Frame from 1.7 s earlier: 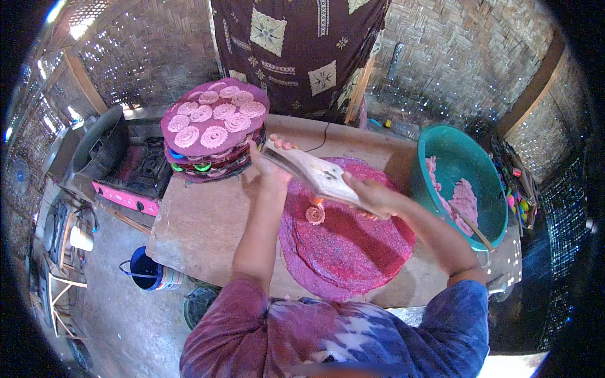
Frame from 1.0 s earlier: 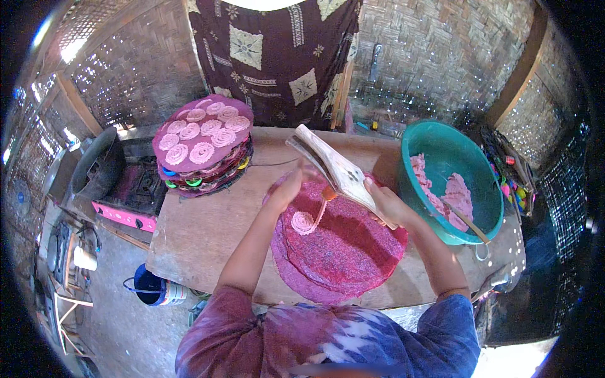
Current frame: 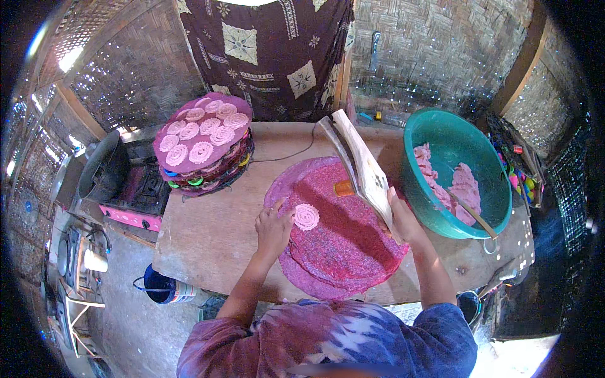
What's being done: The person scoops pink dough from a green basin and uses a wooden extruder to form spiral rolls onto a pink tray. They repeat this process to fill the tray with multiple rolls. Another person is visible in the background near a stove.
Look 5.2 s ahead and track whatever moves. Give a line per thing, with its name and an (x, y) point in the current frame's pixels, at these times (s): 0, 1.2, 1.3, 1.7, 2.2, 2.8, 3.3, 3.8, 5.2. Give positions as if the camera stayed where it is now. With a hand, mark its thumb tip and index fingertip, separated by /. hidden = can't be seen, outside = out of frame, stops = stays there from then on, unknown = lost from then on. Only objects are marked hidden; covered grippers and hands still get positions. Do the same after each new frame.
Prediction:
wooden extruder barrel with brass nozzle: (355, 185) (356, 251) (362, 239) (298, 176) (293, 125) (327, 177) (313, 185) (346, 110) (372, 149)
wooden extruder plunger with white piston: (372, 176) (353, 251) (354, 246) (479, 206) (406, 184) stops
wooden dough spatula: (474, 215) (474, 215) (474, 215) (474, 215) (462, 207) (456, 157) (439, 172) (479, 163) (446, 159)
small lump of pink dough: hidden hidden hidden hidden hidden hidden (421, 161) (447, 145) (392, 149)
left hand: (292, 220)/(292, 211) (352, 259)/(360, 248) (351, 255)/(360, 246) (328, 189)/(334, 176) (315, 124)/(314, 119) (352, 186)/(344, 174) (338, 193)/(338, 187) (365, 116)/(359, 108) (372, 153)/(362, 136)
right hand: (392, 189)/(377, 218) (362, 317)/(336, 275) (343, 316)/(320, 284) (513, 145)/(503, 147) (461, 200)/(465, 198) (457, 163)/(452, 157) (442, 179)/(434, 173) (496, 178)/(488, 165) (430, 179)/(424, 159)

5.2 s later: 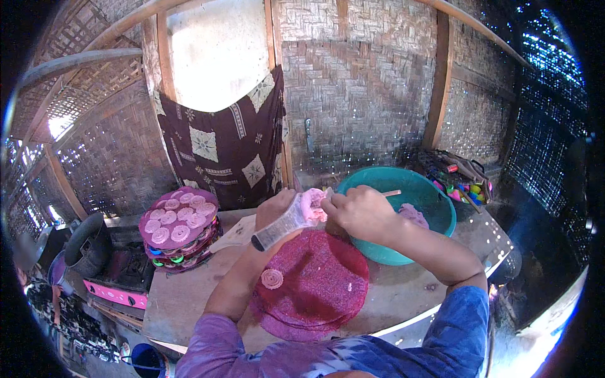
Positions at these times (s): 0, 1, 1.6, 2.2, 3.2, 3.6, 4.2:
wooden extruder barrel with brass nozzle: (304, 211) (272, 227) (267, 203) (276, 209) (193, 226) (151, 269) (145, 280)
wooden dough spatula: (354, 198) (342, 211) (346, 210) (313, 244) (394, 234) stops
small lump of pink dough: (315, 205) (282, 225) (280, 197) (289, 212) hidden hidden hidden
left hand: (306, 213)/(295, 203) (275, 230)/(267, 221) (288, 202)/(282, 203) (282, 210)/(277, 205) (203, 230)/(199, 220) (165, 277)/(161, 270) (157, 286)/(151, 281)
right hand: (344, 215)/(335, 203) (349, 224)/(334, 209) (361, 230)/(356, 216) (326, 254)/(318, 237) (344, 289)/(342, 285) (320, 269)/(317, 267) (289, 248)/(289, 245)

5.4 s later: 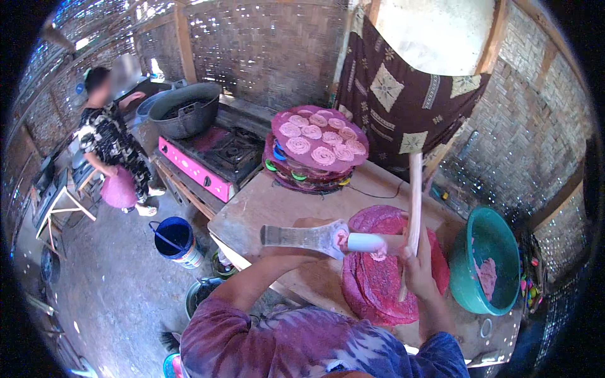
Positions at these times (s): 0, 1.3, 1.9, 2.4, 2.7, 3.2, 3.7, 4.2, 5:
wooden extruder barrel with brass nozzle: (331, 239) (437, 263) (402, 263) (406, 258) (408, 253) (405, 256) (412, 255) (417, 251) (319, 246)
wooden extruder plunger with white piston: (406, 244) (464, 249) (423, 245) (430, 239) (433, 236) (428, 240) (426, 245) (427, 239) (345, 241)
left hand: (342, 249)/(342, 233) (449, 165)/(466, 153) (383, 200)/(400, 204) (382, 190)/(402, 195) (388, 181)/(406, 188) (389, 182)/(405, 191) (387, 182)/(406, 190) (388, 179)/(403, 186) (332, 237)/(350, 280)
right hand: (400, 250)/(411, 216) (458, 273)/(417, 276) (431, 268)/(412, 283) (436, 268)/(420, 279) (436, 267)/(423, 281) (429, 270)/(417, 282) (433, 265)/(403, 263) (426, 253)/(396, 255) (412, 251)/(384, 262)

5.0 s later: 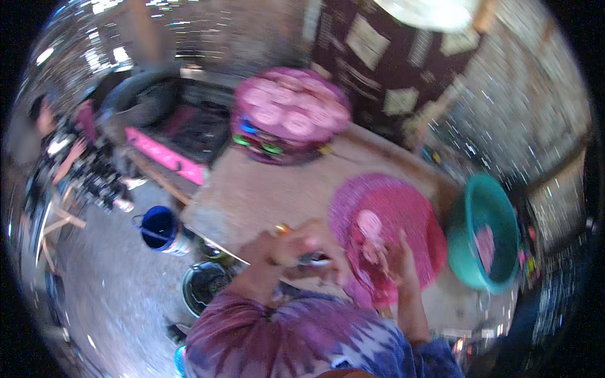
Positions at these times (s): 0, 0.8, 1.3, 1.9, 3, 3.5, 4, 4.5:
wooden extruder barrel with brass nozzle: (293, 248) (308, 237) (291, 232) (280, 251) (389, 233) (384, 264) (398, 237) (396, 237)
wooden extruder plunger with white piston: (317, 265) (328, 266) (312, 257) (313, 273) (415, 232) (411, 274) (422, 229) (410, 225)
left hand: (306, 242)/(335, 281) (290, 244)/(324, 288) (284, 240)/(313, 282) (327, 233)/(345, 270) (357, 131)/(392, 153) (409, 203)/(426, 258) (377, 136)/(405, 158) (357, 161)/(375, 170)
right hand: (407, 228)/(377, 240) (371, 260)/(371, 261) (383, 278)/(392, 269) (403, 257)/(405, 241) (429, 257)/(400, 263) (410, 245)/(382, 247) (436, 254)/(403, 258) (425, 240)/(407, 261)

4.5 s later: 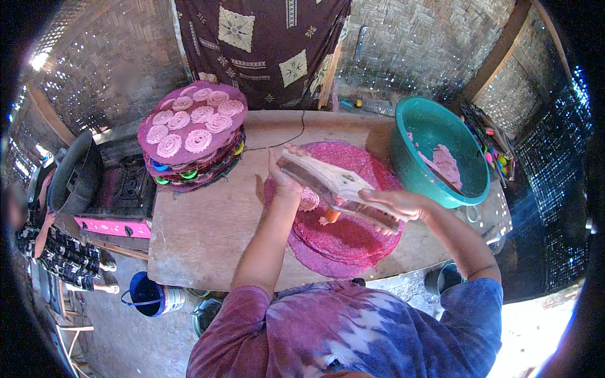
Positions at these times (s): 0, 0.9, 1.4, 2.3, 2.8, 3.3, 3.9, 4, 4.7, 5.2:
wooden extruder barrel with brass nozzle: (337, 200) (332, 203) (348, 193) (346, 210) (358, 207) (371, 204) (380, 192) (371, 195) (350, 218) (314, 253)
wooden extruder plunger with white piston: (344, 182) (343, 188) (364, 178) (361, 197) (373, 197) (387, 194) (395, 179) (386, 182) (372, 204) (335, 253)
left hand: (265, 148)/(285, 148) (270, 139)/(292, 141) (280, 191)/(286, 190) (306, 227)/(307, 222) (318, 234)/(318, 229) (324, 229)/(324, 224) (329, 210)/(327, 198) (323, 195)/(318, 177) (280, 116)/(326, 141) (237, 164)/(260, 207)
right hand: (364, 191)/(360, 217) (362, 202)/(363, 228) (383, 196)/(364, 211) (380, 215)/(360, 232) (389, 214)/(366, 230) (402, 215)/(376, 229) (415, 206)/(390, 218) (406, 206)/(384, 220) (398, 210)/(370, 225) (439, 201)/(428, 194)

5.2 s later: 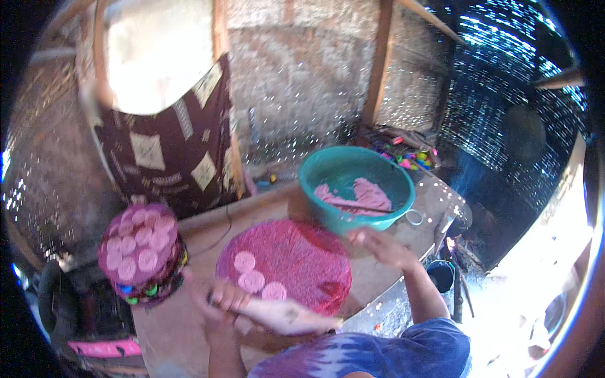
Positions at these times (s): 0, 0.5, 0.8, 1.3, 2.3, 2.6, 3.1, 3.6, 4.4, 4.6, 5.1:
wooden extruder barrel with brass nozzle: (269, 323) (253, 355) (267, 362) (304, 344) (304, 286) (303, 285) (305, 274) (292, 279) (296, 292) (293, 293) (259, 317)
wooden extruder plunger with white piston: (286, 317) (272, 349) (306, 352) (322, 323) (296, 271) (296, 271) (302, 259) (294, 264) (295, 277) (294, 278) (261, 306)
left hand: (181, 274)/(210, 303) (246, 327)/(287, 338) (307, 348)/(325, 348) (311, 332)/(334, 325) (212, 290)/(231, 285) (210, 283)/(230, 279) (217, 259)/(240, 262) (203, 247)/(228, 255) (212, 259)/(228, 270) (211, 260)/(227, 271) (148, 275)/(179, 300)
right hand: (358, 236)/(351, 233) (345, 265)/(342, 242) (298, 304)/(285, 294) (329, 309)/(317, 322) (311, 258)/(332, 276) (312, 256)/(335, 274) (321, 251)/(344, 268) (315, 259)/(328, 280) (319, 271)/(297, 289) (312, 284)/(295, 296) (307, 308)/(307, 310)

